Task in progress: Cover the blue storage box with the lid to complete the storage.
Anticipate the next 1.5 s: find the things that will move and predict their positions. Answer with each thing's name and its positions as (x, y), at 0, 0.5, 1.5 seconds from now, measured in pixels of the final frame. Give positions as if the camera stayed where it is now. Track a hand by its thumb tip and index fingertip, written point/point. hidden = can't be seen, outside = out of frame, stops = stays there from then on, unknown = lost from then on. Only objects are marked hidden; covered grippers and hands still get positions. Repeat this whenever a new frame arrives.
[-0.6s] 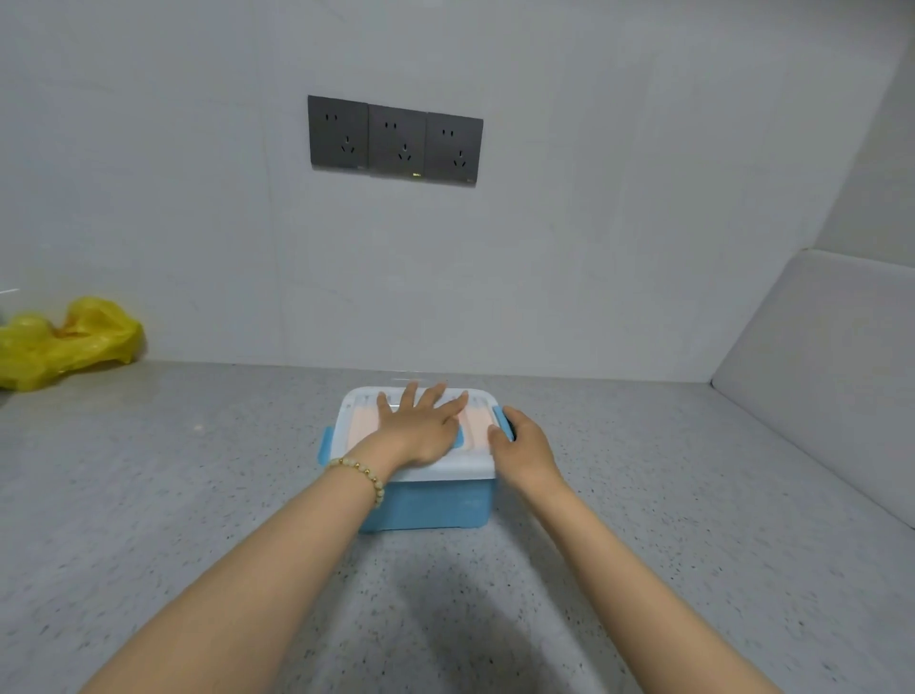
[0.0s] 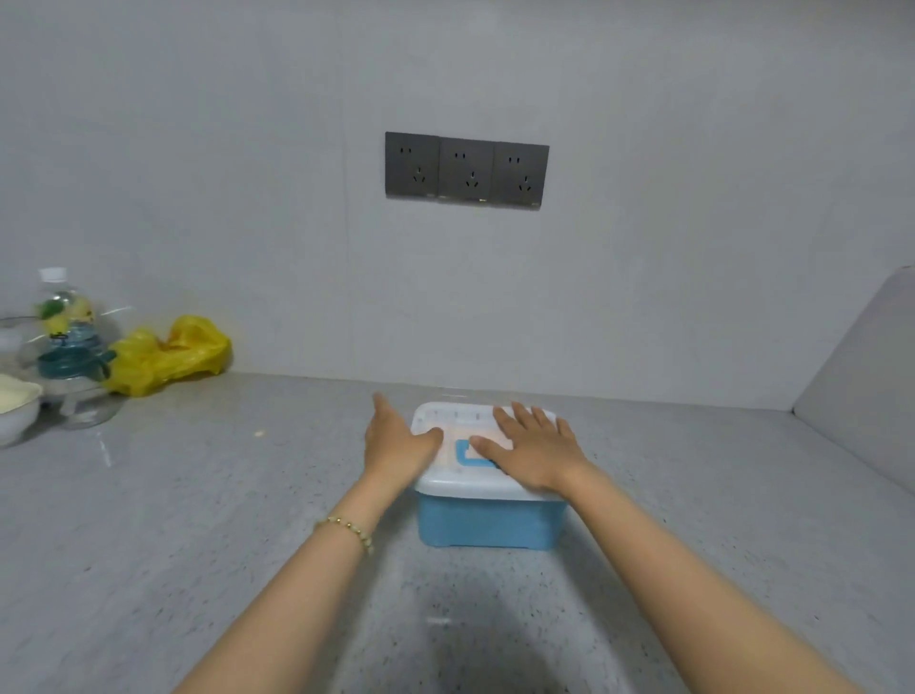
blue storage box with white lid: (488, 477) (490, 479) (500, 435)
left hand: (436, 423)/(375, 391) (422, 435)/(430, 441) (503, 440)/(481, 393)
right hand: (474, 437)/(495, 404) (473, 440)/(496, 404) (517, 432)/(527, 402)

